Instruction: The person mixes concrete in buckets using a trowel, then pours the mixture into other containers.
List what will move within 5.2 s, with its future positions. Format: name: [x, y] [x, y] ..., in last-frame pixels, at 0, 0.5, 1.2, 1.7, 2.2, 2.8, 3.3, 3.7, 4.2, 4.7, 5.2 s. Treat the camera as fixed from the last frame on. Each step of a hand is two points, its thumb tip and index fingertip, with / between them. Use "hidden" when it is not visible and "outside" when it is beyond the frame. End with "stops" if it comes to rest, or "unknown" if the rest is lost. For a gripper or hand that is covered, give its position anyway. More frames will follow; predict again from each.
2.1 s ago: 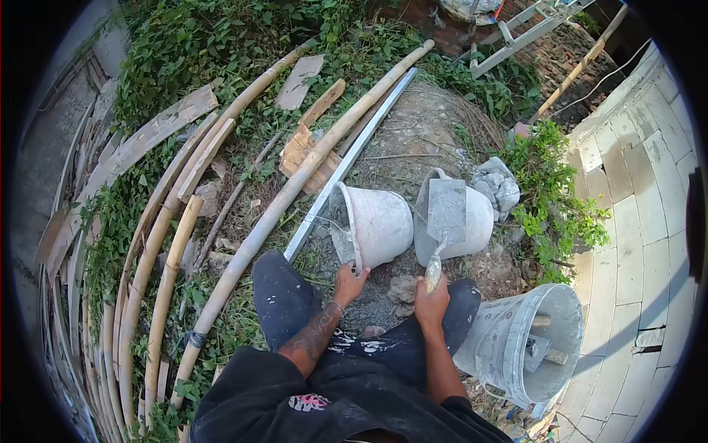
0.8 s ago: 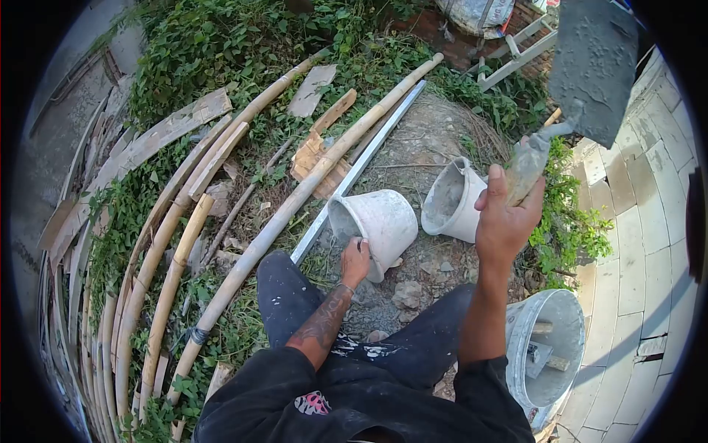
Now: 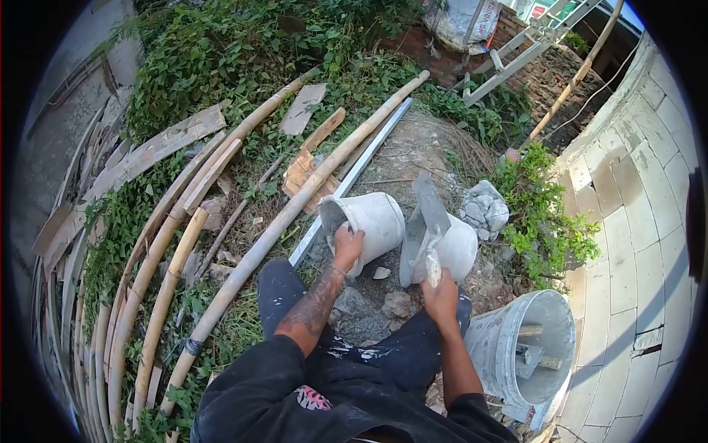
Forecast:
white plastic bucket: [364, 227] [360, 246] [286, 197] [326, 219] [327, 220] [352, 258] [324, 224] [326, 220] [311, 217] [316, 250] [316, 251]
cement-stained bucket with reddish bottom: [445, 248] [445, 248] [445, 248] [445, 248] [445, 248] [445, 248] [445, 248] [445, 248] [434, 243] [423, 246] [415, 220]
square-bladed trowel with wooden handle: [431, 227] [365, 265] [465, 219] [492, 169] [403, 239] [421, 254] [461, 247] [403, 227] [456, 211] [467, 197] [516, 215]
left hand: [362, 230]/[358, 225] [336, 230]/[341, 236] [239, 223]/[256, 218] [275, 234]/[290, 231] [313, 227]/[308, 226] [354, 304]/[357, 296] [284, 225]/[292, 226] [267, 232]/[284, 227] [328, 251]/[324, 246] [331, 279]/[323, 259] [284, 240]/[284, 241]
right hand: [424, 280]/[436, 276] [367, 306]/[377, 301] [419, 260]/[430, 259] [441, 207]/[446, 212] [378, 292]/[386, 288] [393, 301]/[400, 299] [428, 288]/[431, 286] [381, 273]/[385, 272] [423, 243]/[448, 248] [440, 237]/[450, 235] [484, 234]/[480, 224]

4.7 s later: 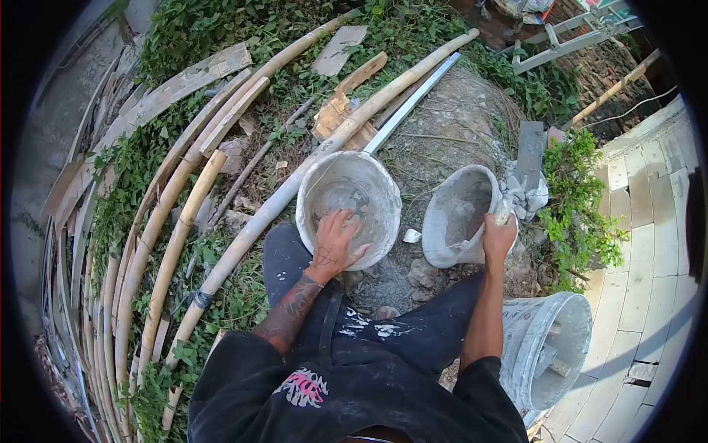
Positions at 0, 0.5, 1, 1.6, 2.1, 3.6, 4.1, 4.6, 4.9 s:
white plastic bucket: [348, 209] [346, 207] [369, 205] [380, 194] [383, 195] hidden hidden hidden hidden
cement-stained bucket with reddish bottom: [465, 217] [465, 190] [385, 182] [383, 188] [385, 187] hidden hidden hidden hidden
square-bladed trowel with wooden handle: [523, 175] [578, 214] [456, 225] [468, 208] [403, 202] hidden hidden hidden hidden
left hand: [363, 244]/[356, 220] [311, 192]/[311, 193] [330, 213]/[338, 214] [359, 213]/[326, 207] [356, 215]/[326, 209] [524, 13]/[517, 18] outside outside outside
right hand: [489, 214]/[498, 212] [544, 227]/[539, 212] [433, 217]/[430, 210] [435, 246]/[443, 246] [410, 229]/[421, 214] unknown

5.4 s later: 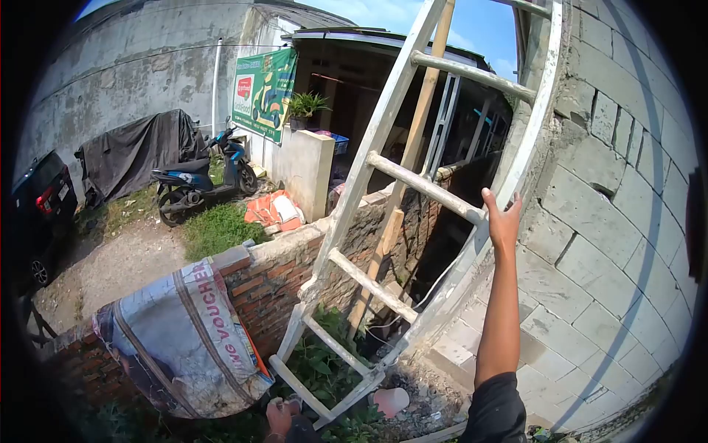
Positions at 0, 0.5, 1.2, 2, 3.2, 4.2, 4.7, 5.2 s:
left hand: [287, 403]/[280, 402] [358, 203]/[351, 190] [358, 208]/[355, 204] [358, 207]/[354, 206] [354, 205]/[350, 201] unknown
right hand: [488, 191]/[515, 194] [497, 195]/[498, 201] [500, 197]/[503, 205] [500, 198]/[503, 204] [501, 199]/[502, 211] [499, 200]/[502, 209] stops

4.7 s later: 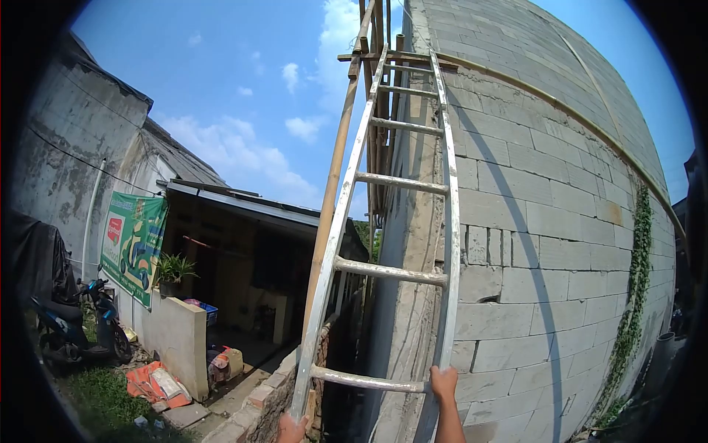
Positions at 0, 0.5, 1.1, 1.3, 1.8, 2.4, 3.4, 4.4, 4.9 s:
left hand: [311, 418]/[301, 412] [307, 416]/[299, 415] [308, 414]/[300, 418] [303, 412]/[293, 417] [304, 412]/[285, 423] outside unknown
right hand: [434, 368]/[436, 372] [434, 368]/[436, 371] [446, 415]/[457, 405] outside unknown

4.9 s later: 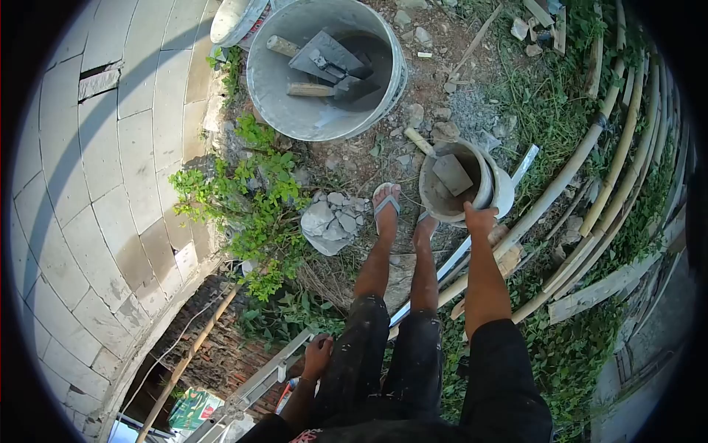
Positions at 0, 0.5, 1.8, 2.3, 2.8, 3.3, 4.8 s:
white plastic bucket: [490, 188] [465, 221] [490, 265] [503, 218] [507, 214] [506, 213] [499, 209]
cement-stained bucket with reddish bottom: [457, 182] [464, 220] [490, 265] [484, 203] [485, 195] [485, 190] [480, 185]
square-bladed trowel with wooden handle: [441, 164] [437, 198] [419, 255] [416, 231] [492, 256] [516, 280] [462, 243]
left hand: [329, 339]/[328, 337] [346, 314]/[343, 305] [389, 292]/[392, 279] [392, 339]/[398, 307] [461, 319]/[460, 301] [494, 215]/[482, 188] [486, 213]/[478, 188]
right hand: [465, 205]/[496, 212] [497, 251]/[513, 242] [515, 301]/[529, 289] [488, 235]/[503, 246] [480, 284]/[479, 275] [511, 253]/[507, 262] [466, 249]/[466, 255]

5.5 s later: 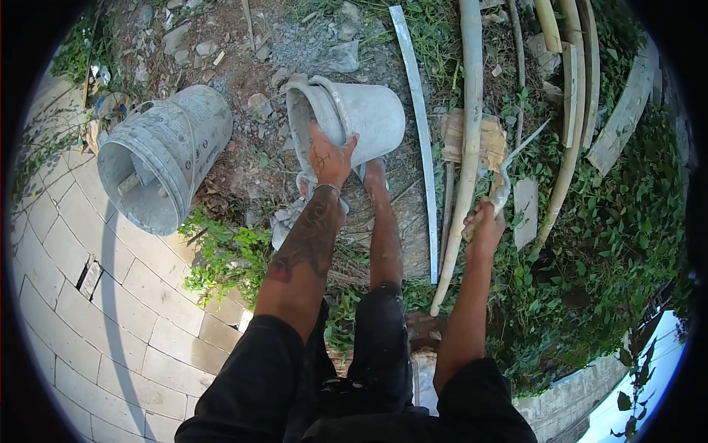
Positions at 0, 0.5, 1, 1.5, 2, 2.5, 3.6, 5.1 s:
white plastic bucket: [363, 123] [365, 125] [361, 123] [363, 127] [361, 127] [338, 162] hidden hidden
cement-stained bucket with reddish bottom: [313, 124] [315, 126] [312, 125] [312, 126] [311, 128] [266, 176] hidden hidden
square-bladed trowel with wooden handle: [512, 164] [435, 179] [553, 190] [405, 177] [541, 185] hidden hidden hidden
left hand: [357, 138]/[323, 123] [357, 144]/[325, 128] [355, 141]/[323, 126] [357, 145]/[325, 130] [354, 146]/[323, 131] [305, 183]/[266, 169] unknown
right hand: [485, 198]/[483, 203] [412, 197]/[408, 198] [506, 208]/[503, 210] [374, 199]/[373, 199] [488, 192]/[486, 191] [435, 248]/[430, 253] unknown

